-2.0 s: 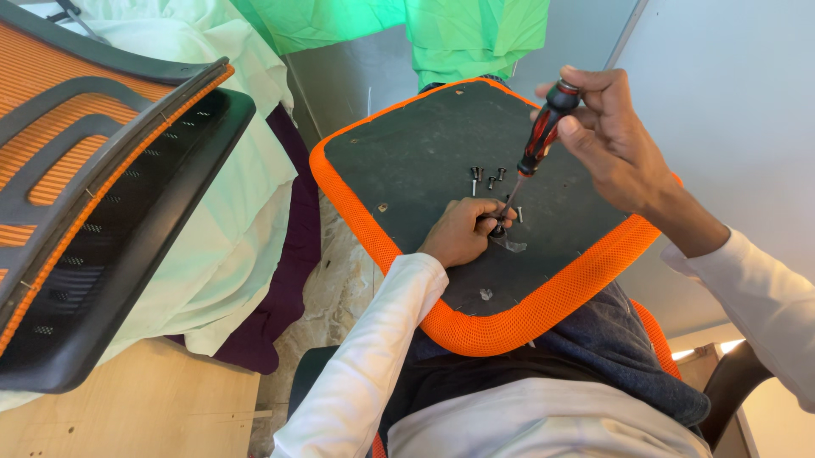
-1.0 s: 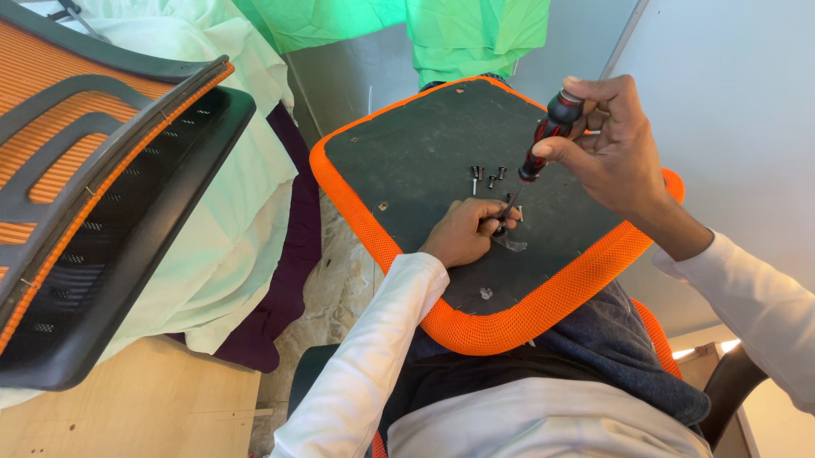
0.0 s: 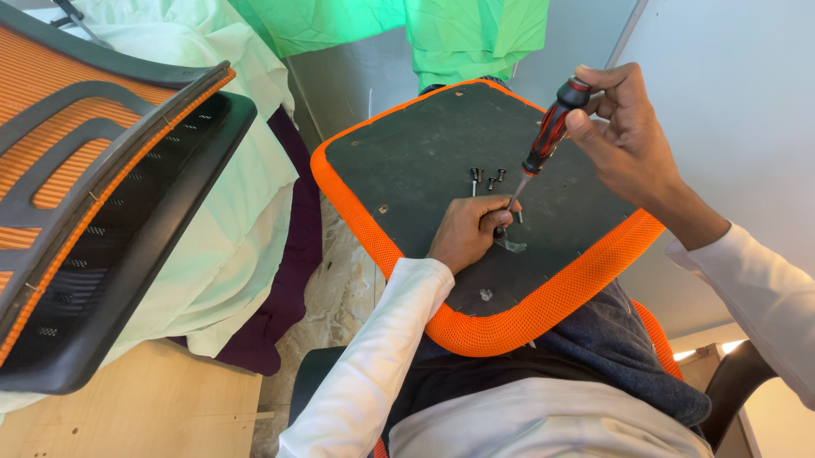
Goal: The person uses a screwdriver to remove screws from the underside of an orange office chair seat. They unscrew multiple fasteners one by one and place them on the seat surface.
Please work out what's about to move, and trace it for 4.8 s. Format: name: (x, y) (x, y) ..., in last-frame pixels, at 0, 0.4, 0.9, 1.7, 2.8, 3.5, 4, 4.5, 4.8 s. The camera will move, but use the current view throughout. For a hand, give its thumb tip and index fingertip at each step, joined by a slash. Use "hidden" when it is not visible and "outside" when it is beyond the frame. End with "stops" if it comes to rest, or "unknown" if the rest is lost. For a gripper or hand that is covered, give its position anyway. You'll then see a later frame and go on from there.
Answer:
red and black screwdriver: (541, 149) (536, 151) (538, 151) (545, 156) (543, 156) (535, 155) (531, 153) (528, 157) (525, 155)
right hand: (568, 118)/(582, 90) (547, 142)/(567, 87) (550, 132)/(572, 83) (552, 143)/(583, 90) (548, 146)/(579, 96) (555, 137)/(568, 95) (562, 128)/(566, 100) (539, 147)/(565, 101) (548, 137)/(556, 101)

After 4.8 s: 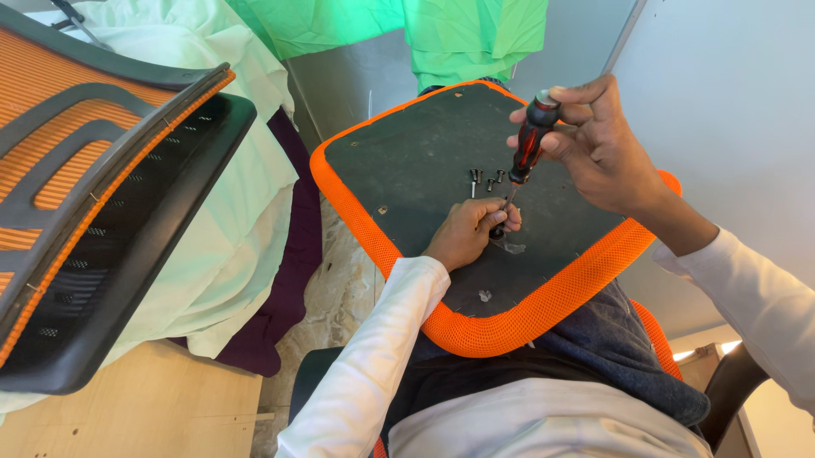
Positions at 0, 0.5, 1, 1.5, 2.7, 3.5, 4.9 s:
red and black screwdriver: (525, 155) (525, 152) (524, 151) (532, 156) (516, 151) stops
right hand: (547, 137)/(555, 102) (523, 147)/(562, 98) (544, 134)/(556, 96) (526, 159)/(565, 103) (523, 153)/(536, 91) (501, 157)/(520, 92) (527, 149)/(518, 94)

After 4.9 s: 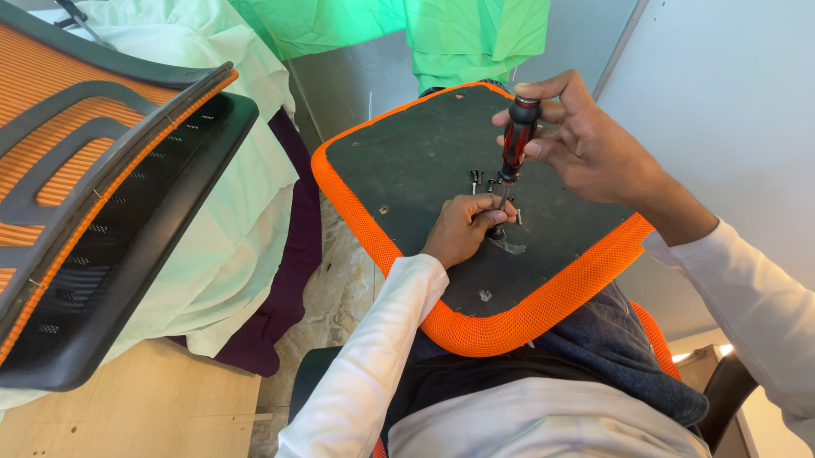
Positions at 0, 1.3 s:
right hand: (529, 149)/(520, 93) (519, 157)/(508, 111)

